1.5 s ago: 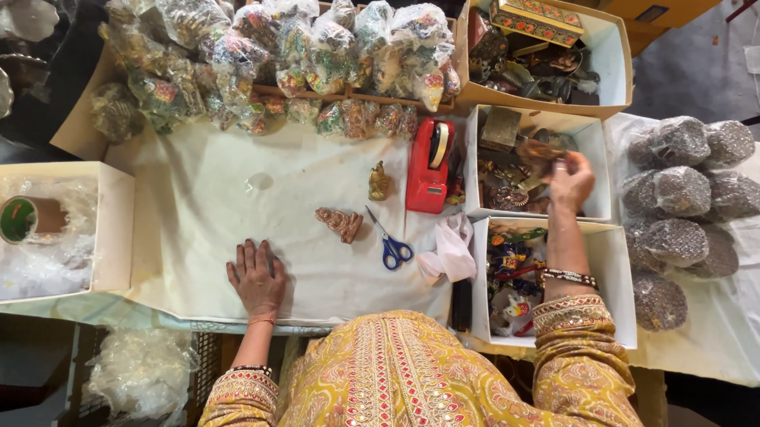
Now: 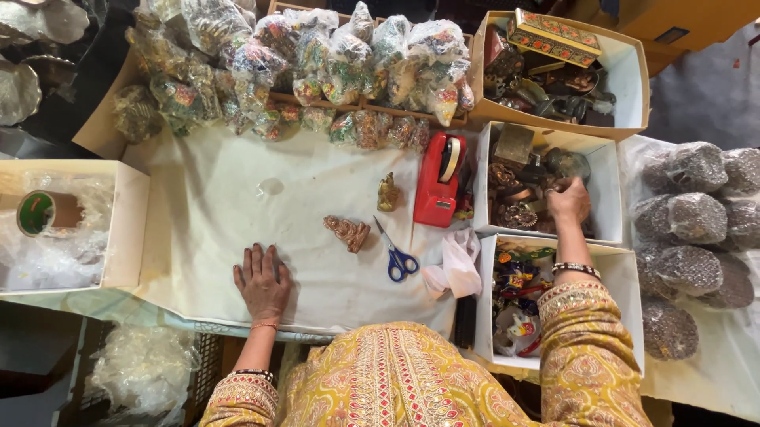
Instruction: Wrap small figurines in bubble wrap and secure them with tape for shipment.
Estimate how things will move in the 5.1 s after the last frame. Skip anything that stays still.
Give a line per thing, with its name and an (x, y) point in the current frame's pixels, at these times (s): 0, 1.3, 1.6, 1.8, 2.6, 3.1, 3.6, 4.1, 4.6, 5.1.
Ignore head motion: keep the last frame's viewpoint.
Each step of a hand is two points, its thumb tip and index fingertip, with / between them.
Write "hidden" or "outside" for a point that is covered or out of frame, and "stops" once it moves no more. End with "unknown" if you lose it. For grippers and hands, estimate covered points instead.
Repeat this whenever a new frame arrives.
pale pink cloth: (457, 264) (457, 264) (457, 264) (457, 264) (457, 264) (448, 258) (380, 268) (321, 270) (320, 288) (308, 296)
ornate rectangular metal tray: hidden (460, 170) (469, 171) (482, 168) (522, 179) (500, 202) stops
left hand: (280, 267)/(271, 247) (280, 266)/(269, 246) (280, 266)/(269, 247) (280, 266)/(269, 247) (279, 266)/(268, 247) (279, 269)/(267, 250) (295, 263)/(279, 242) (225, 322)/(224, 315) (193, 355)/(191, 354) (192, 346)/(185, 354)
right hand: (550, 186)/(563, 182) (449, 167)/(464, 162) (480, 167)/(481, 172) (501, 165)/(498, 167) (496, 185)/(494, 177) (444, 285)/(428, 255) (401, 268)/(392, 253) (353, 278)/(337, 256) (362, 289)/(349, 265) (364, 293)/(352, 269)

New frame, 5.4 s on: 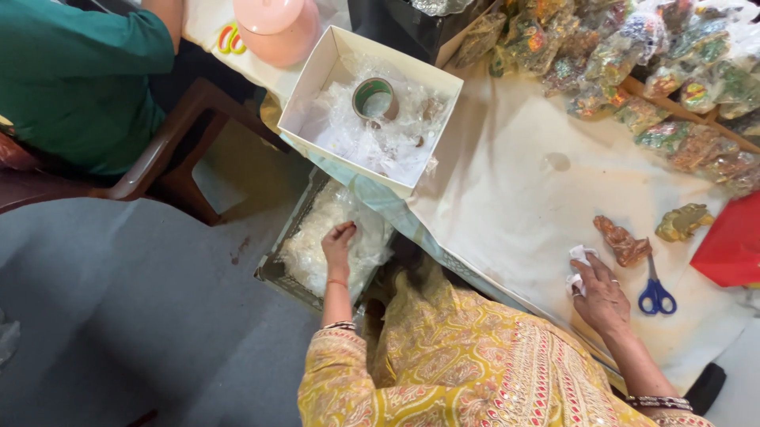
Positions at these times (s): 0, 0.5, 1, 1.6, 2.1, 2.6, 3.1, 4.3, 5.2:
pale pink cloth: (579, 268) (614, 300) stops
clear bubble wrap sheet: (351, 225) (412, 233) (538, 234) (548, 227) (613, 232) (593, 243) (589, 249) (551, 262) (596, 310)
clear plastic wrap piece: hidden hidden hidden (499, 297) (456, 235) (364, 217) (363, 223) hidden hidden
left hand: (349, 227)/(348, 222) (394, 229)/(400, 216) (511, 215)/(533, 202) (539, 278)/(545, 261) (457, 243)/(470, 233) (367, 233)/(361, 231) (377, 253)/(351, 233) (526, 237)/(522, 208) (613, 308)/(607, 293)
right hand: (575, 290)/(575, 260) (561, 276)/(575, 245) (544, 269)/(561, 242) (566, 274)/(574, 250) (652, 266)/(638, 261) (640, 272)/(627, 270) (635, 276)/(621, 273) (613, 273)/(594, 284) (629, 307)/(630, 296)

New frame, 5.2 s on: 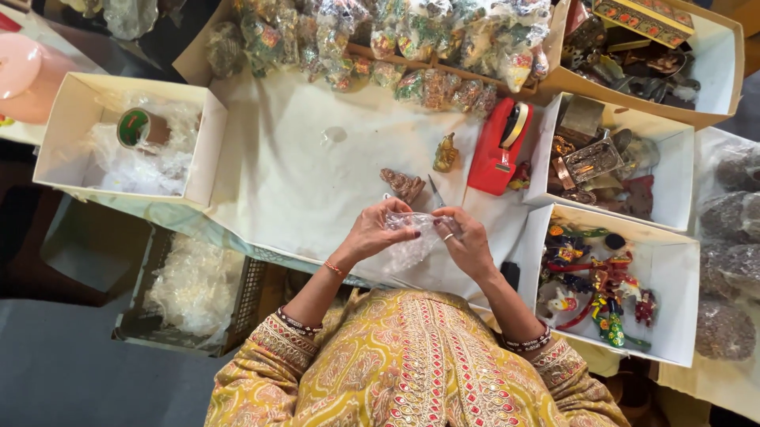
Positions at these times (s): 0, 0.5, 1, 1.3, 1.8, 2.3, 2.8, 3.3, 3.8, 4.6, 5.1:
clear bubble wrap sheet: (410, 237) (394, 219) (384, 166) (392, 168) (386, 179) (361, 165) (356, 167) (378, 180) (371, 189) (360, 188) (375, 194)
left hand: (414, 230)/(409, 220) (383, 201)/(381, 189) (357, 196)/(359, 186) (351, 191)/(349, 196) (341, 189)/(333, 158) (390, 206)/(393, 192) (379, 200)/(386, 198) (352, 166)/(343, 145) (366, 173)/(364, 169) (378, 213)/(383, 188) (372, 190)/(373, 190)
right hand: (436, 225)/(435, 216) (428, 206)/(426, 206) (429, 184)/(424, 179) (438, 188)/(431, 183) (431, 187)/(425, 185) (413, 183)/(407, 181) (413, 184)/(409, 186) (422, 184)/(415, 188) (399, 195)/(405, 189) (406, 192)/(401, 192) (387, 202)/(396, 183)

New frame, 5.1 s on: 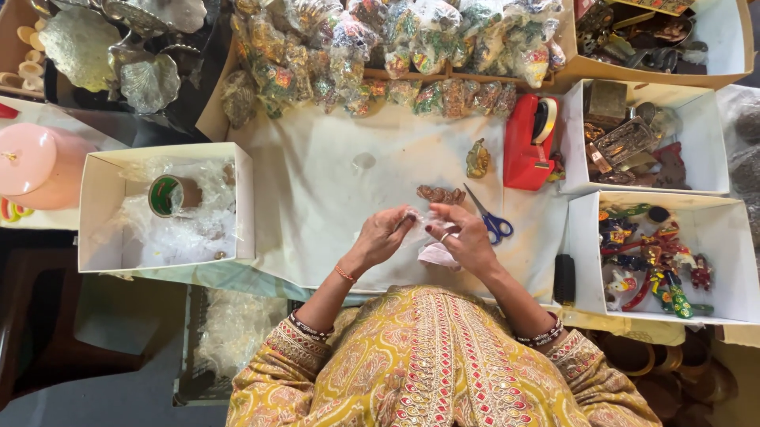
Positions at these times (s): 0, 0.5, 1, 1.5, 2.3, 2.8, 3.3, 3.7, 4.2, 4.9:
pale pink cloth: (439, 253) (437, 249) (506, 207) (555, 227) stops
blue-handled scissors: (489, 219) (489, 219) (489, 219) (485, 216) (469, 248) (446, 258) (437, 252) stops
clear bubble wrap sheet: (417, 221) (406, 217) (395, 216) (400, 217) (389, 213) (385, 214) (391, 222) (390, 224) (396, 229) (399, 237)
left hand: (414, 218)/(413, 216) (401, 218)/(402, 217) (392, 215)/(393, 215) (393, 215)/(396, 215) (397, 218)/(391, 211) (391, 217)/(394, 214) (397, 227)/(401, 228) (397, 229)/(401, 227) (406, 237)/(408, 234) (399, 223)/(399, 227)
right hand: (431, 227)/(434, 205) (439, 240)/(443, 215) (527, 223)/(523, 208) (489, 233)/(495, 222) (474, 256)/(467, 241) (452, 274)/(434, 254) (447, 267)/(431, 254) (450, 268)/(434, 257) (442, 267)/(427, 254) (446, 264)/(429, 253)

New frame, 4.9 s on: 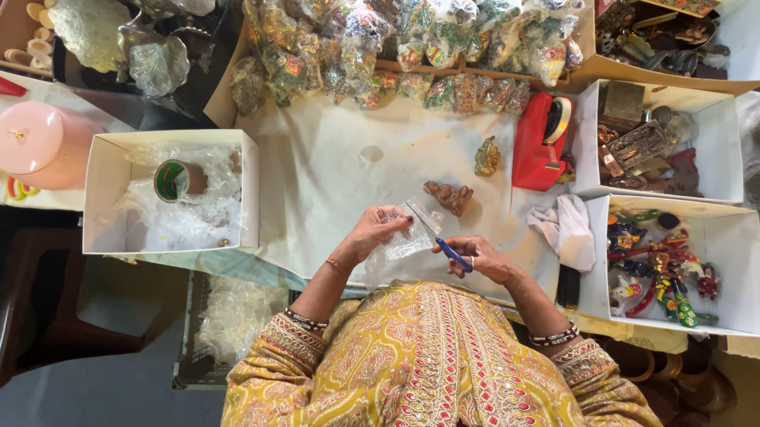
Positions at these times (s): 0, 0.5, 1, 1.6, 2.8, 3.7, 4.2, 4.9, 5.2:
blue-handled scissors: (443, 244) (444, 245) (452, 253) (488, 257) (493, 258) (493, 258) (493, 258) (492, 254) (512, 251)
clear bubble wrap sheet: (406, 234) (400, 237) (380, 233) (393, 230) (451, 252) (444, 242) (428, 239) (403, 232) (383, 223)
small bubble wrap scrap: hidden hidden (418, 227) hidden (399, 212) (192, 168) (232, 193) hidden hidden
left hand: (407, 219)/(407, 223) (408, 224)/(408, 226) (383, 215)/(383, 218) (391, 221)/(394, 220) (405, 235)/(402, 235) (245, 188)/(211, 176) (241, 182)/(240, 189) (394, 226)/(397, 224) (371, 215)/(372, 215)
right hand: (453, 263)/(436, 250) (451, 259)/(438, 250) (464, 270)/(460, 247) (506, 263)/(496, 243) (487, 252)/(490, 256) (479, 244)/(478, 245) (460, 240)/(459, 243) (461, 256)/(466, 236) (501, 251)/(509, 246)

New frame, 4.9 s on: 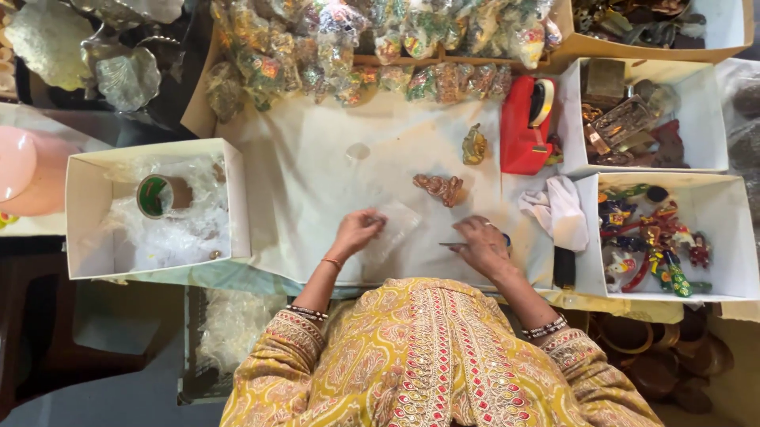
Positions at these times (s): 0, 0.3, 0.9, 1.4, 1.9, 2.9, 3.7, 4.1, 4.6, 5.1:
blue-handled scissors: (481, 244) (502, 239) (516, 244) stops
copper-brown seated figurine: (441, 189) (441, 189) (457, 186) (523, 202) stops
clear bubble wrap sheet: (393, 228) (373, 221) (375, 223) (381, 220) (422, 218) (423, 207) (417, 211) stops
left hand: (384, 223)/(387, 221) (360, 214)/(361, 213) (361, 214)/(363, 214) (375, 211)/(377, 210) (409, 203)/(416, 202) (422, 244)/(421, 209) (404, 246)/(407, 239) (385, 251)/(389, 251) (404, 248)/(405, 246) (402, 247)/(402, 244)
right hand: (452, 247)/(456, 227) (492, 239)/(500, 233) (453, 205)/(459, 181) (501, 214)/(521, 194) (433, 214)/(431, 204) (430, 233)/(430, 204) (424, 249)/(434, 208) stops

